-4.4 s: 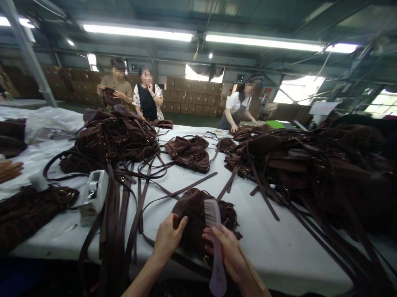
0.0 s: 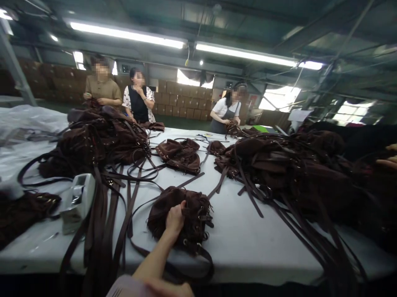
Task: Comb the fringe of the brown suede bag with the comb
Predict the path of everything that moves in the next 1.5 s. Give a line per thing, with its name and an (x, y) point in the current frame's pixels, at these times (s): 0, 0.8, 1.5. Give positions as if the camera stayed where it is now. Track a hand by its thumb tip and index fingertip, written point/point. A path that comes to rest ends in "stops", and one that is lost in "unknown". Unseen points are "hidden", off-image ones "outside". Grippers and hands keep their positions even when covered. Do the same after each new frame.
lavender plastic comb: (130, 289) (204, 246) (202, 249)
left hand: (184, 203)/(186, 214) (175, 238)/(167, 232) (168, 240)/(166, 243)
right hand: (163, 278)/(162, 252) (203, 233)/(203, 227) (200, 238)/(201, 229)

